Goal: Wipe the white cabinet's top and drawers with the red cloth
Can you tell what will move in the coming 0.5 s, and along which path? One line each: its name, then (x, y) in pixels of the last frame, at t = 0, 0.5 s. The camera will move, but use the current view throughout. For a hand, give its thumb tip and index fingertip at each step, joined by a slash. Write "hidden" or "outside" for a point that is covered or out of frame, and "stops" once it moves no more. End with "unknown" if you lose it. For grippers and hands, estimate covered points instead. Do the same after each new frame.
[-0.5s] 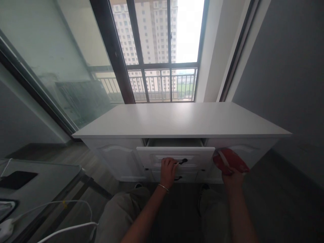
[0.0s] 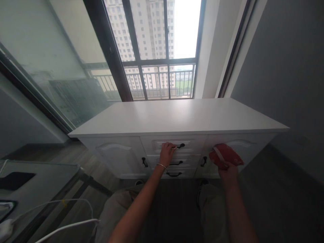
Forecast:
left hand: (174, 149)/(176, 147) (173, 178)/(175, 165)

